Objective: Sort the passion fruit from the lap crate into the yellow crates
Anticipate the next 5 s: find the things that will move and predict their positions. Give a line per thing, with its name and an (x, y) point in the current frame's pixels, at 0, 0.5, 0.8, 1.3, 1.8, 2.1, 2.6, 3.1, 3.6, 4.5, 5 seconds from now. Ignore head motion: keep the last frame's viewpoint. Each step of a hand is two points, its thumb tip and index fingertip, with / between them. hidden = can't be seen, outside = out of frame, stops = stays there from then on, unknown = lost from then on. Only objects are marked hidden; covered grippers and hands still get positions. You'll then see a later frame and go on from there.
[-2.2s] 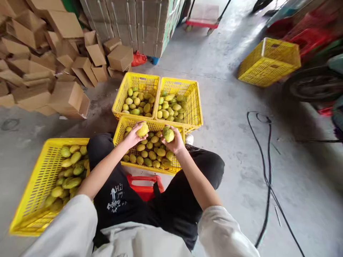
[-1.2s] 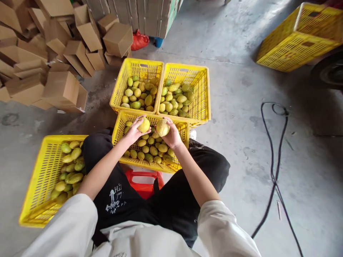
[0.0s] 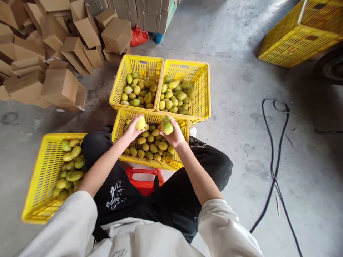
small yellow fruit: (140, 124) (144, 126) (144, 124) (144, 125) (146, 125) (147, 125) (147, 126) (142, 126) (141, 128) stops
left hand: (144, 112)/(141, 115) (149, 118)/(144, 119) (145, 117)/(142, 118) (153, 121)/(146, 120) (143, 119)/(146, 118) (145, 120)/(145, 120) (147, 121)/(145, 121) (141, 118)/(144, 120) (142, 119)/(144, 121) (144, 117)/(144, 122) (145, 116)/(145, 122)
right hand: (167, 117)/(166, 117) (161, 121)/(166, 121) (166, 117)/(167, 119) (159, 122)/(163, 122) (164, 121)/(165, 118) (165, 119)/(168, 117) (161, 122)/(166, 121) (163, 120)/(165, 121) (166, 117)/(167, 125) (166, 119)/(166, 125) (167, 117)/(167, 124)

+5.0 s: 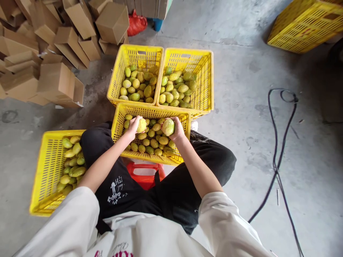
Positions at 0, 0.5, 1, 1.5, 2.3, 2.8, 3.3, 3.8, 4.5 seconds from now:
left hand: (145, 111)/(144, 117) (141, 115)/(145, 118) (151, 114)/(146, 120) (141, 118)/(142, 119) (143, 120)/(141, 120) (141, 120)/(144, 119) (146, 119)/(141, 120) (142, 120)/(141, 121) (140, 119)/(139, 119)
right hand: (167, 111)/(167, 118) (168, 112)/(170, 117) (164, 118)/(163, 120) (165, 117)/(164, 119) (164, 119)/(164, 120) (165, 117)/(165, 121) (166, 113)/(169, 119) (165, 119)/(166, 119) (163, 121)/(161, 121)

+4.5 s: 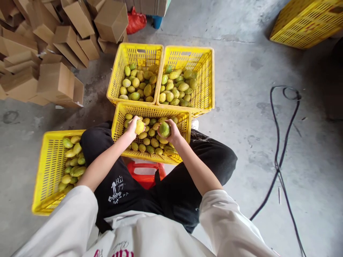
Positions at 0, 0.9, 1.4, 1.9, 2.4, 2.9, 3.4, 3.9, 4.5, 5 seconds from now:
small yellow fruit: (139, 127) (143, 128) (141, 128) (141, 128) (142, 129) (141, 129) (144, 125) (144, 122) stops
green-yellow fruit: (165, 129) (168, 127) (166, 127) (166, 128) (164, 130) (166, 129) (166, 124) (163, 121) (166, 122) (163, 122)
left hand: (140, 118)/(139, 118) (149, 118)/(144, 121) (142, 119)/(142, 121) (141, 120)/(141, 122) (143, 119)/(142, 121) (144, 119)/(141, 120) (146, 117)/(143, 119) (145, 114)/(144, 116) (146, 113)/(146, 115) (145, 112)/(146, 114)
right hand: (163, 120)/(161, 120) (168, 116)/(167, 118) (167, 118)/(167, 120) (166, 117)/(167, 121) (162, 119)/(164, 122) (164, 119)/(164, 120) (166, 116)/(168, 117) (162, 115)/(164, 115) (163, 113)/(168, 115) (161, 114)/(164, 114)

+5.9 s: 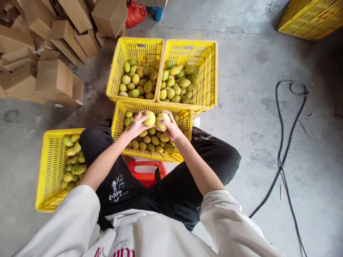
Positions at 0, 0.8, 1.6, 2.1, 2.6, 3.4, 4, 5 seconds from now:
right hand: (155, 120)/(162, 113) (153, 119)/(160, 111) (156, 115)/(160, 111) (156, 113)/(161, 113) (158, 114)/(163, 113) (153, 119)/(159, 113) (152, 115)/(159, 112) (151, 116)/(160, 109)

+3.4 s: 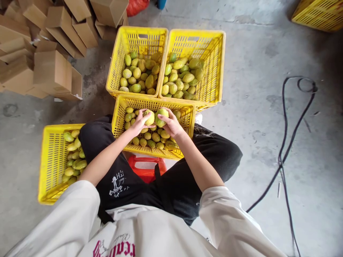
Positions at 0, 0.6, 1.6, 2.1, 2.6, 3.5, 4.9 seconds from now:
small yellow fruit: (148, 117) (148, 116) (148, 115) (146, 114) (145, 114) (142, 112) (144, 115)
green-yellow fruit: (161, 117) (160, 115) (161, 113) (159, 116) (158, 114) (153, 112) (159, 118)
left hand: (153, 111)/(147, 111) (152, 112)/(146, 110) (154, 113)/(146, 109) (152, 113)/(144, 109) (154, 113)/(142, 108) (150, 109)/(140, 106) (154, 112)/(142, 111)
right hand: (154, 115)/(161, 109) (153, 111)/(161, 108) (153, 112)/(162, 105) (152, 115)/(162, 106) (153, 112)/(157, 104) (154, 106)/(153, 103) (159, 112)/(161, 109)

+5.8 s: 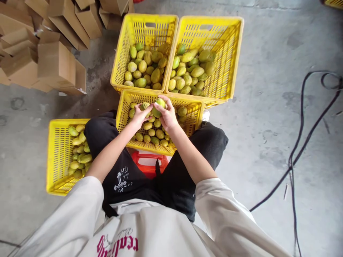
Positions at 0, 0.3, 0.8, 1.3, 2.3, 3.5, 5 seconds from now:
small yellow fruit: (144, 109) (143, 107) (145, 108) (147, 111) (150, 108) hidden (152, 115)
green-yellow fruit: (159, 108) (156, 109) (157, 113) (158, 114) (166, 111) (164, 111) hidden
left hand: (154, 102)/(143, 101) (154, 100)/(142, 99) (155, 104)/(144, 103) (155, 105)/(152, 106) (151, 94)/(152, 101) unknown
right hand: (151, 102)/(157, 98) (153, 102)/(156, 99) (152, 111)/(161, 104) (160, 100)/(157, 103) (165, 96)/(166, 101) (164, 95)/(169, 101) unknown

